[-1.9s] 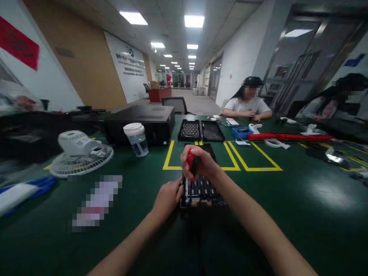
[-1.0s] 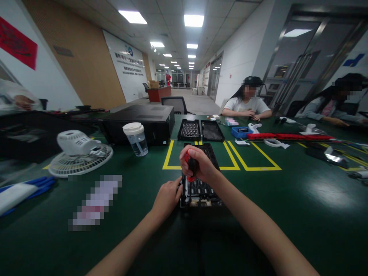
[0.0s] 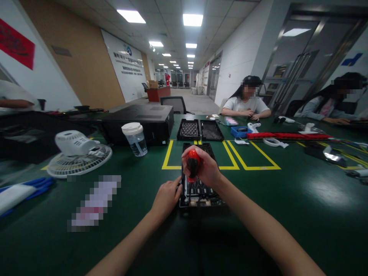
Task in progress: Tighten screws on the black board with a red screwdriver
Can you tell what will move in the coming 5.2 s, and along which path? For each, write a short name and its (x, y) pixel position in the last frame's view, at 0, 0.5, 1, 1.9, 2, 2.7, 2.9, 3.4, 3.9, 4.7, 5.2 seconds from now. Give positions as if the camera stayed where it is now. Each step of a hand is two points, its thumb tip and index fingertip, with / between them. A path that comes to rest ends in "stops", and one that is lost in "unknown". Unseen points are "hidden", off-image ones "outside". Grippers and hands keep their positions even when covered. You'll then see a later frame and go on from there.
right hand: (197, 151)/(186, 157) (197, 152)/(188, 156) (195, 154)/(190, 157) (191, 156)/(195, 159) (190, 157)/(195, 158) (191, 157)/(199, 160) (191, 157)/(199, 159) (194, 154)/(193, 156) (200, 154)/(193, 159) (190, 161)/(183, 163) (196, 148)/(190, 155)

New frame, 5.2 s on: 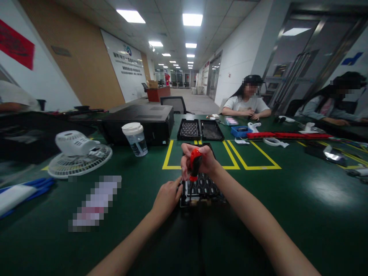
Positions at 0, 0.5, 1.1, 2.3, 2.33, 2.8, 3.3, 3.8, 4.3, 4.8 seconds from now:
right hand: (197, 148)/(190, 154) (199, 151)/(192, 159) (199, 153)/(191, 162) (188, 157)/(185, 163) (188, 157)/(185, 162) (184, 158)/(186, 162) (186, 156)/(193, 160) (187, 154)/(195, 161) (190, 154)/(196, 161) (187, 158)/(194, 166)

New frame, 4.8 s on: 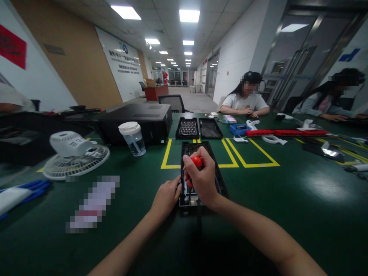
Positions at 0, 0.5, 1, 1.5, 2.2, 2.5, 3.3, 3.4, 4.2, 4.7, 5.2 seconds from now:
red and black screwdriver: (193, 172) (190, 172) (188, 171) stops
right hand: (185, 158)/(192, 165) (179, 160)/(185, 163) (182, 163)/(178, 167) (191, 151)/(187, 164) (188, 154)/(182, 161) (186, 153)/(179, 159) (188, 152)/(183, 156) (189, 151)/(185, 156) (187, 154)/(188, 157) (186, 154)/(190, 155) (182, 156)/(188, 156)

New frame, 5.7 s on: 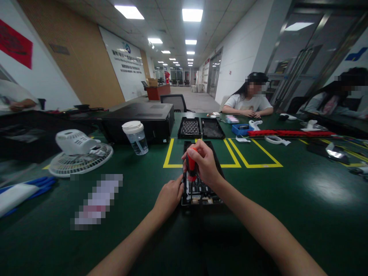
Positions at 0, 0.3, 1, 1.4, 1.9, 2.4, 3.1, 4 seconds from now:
left hand: (183, 184)/(184, 175) (183, 184)/(184, 176) (183, 184)/(185, 176) (183, 184)/(185, 181) (182, 184)/(184, 183) (183, 184)/(185, 179) stops
right hand: (189, 150)/(195, 153) (189, 150)/(196, 153) (188, 152)/(197, 153) (184, 161)/(182, 165) (183, 163)/(187, 167) (186, 154)/(188, 157) (190, 148)/(186, 159) (192, 146)/(188, 155)

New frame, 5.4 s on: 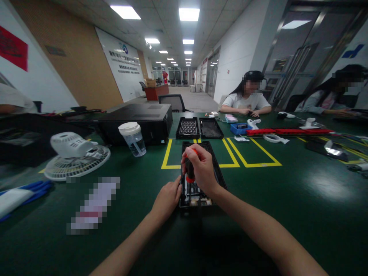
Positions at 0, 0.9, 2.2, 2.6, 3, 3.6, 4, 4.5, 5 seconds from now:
right hand: (188, 149)/(186, 158) (186, 152)/(188, 163) (191, 150)/(184, 161) (195, 151)/(186, 158) (193, 154)/(186, 166) (183, 150)/(179, 161) (183, 151)/(178, 161) (179, 152)/(175, 162) (187, 147)/(183, 157)

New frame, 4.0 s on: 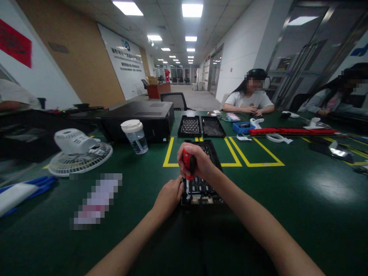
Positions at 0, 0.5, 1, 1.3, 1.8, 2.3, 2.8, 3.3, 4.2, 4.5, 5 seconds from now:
right hand: (186, 148)/(181, 159) (182, 150)/(178, 159) (190, 145)/(186, 155) (193, 144)/(189, 155) (195, 144)/(190, 155) (188, 148)/(188, 157) (192, 151)/(181, 159) (191, 153)/(183, 161) (191, 149)/(187, 155) stops

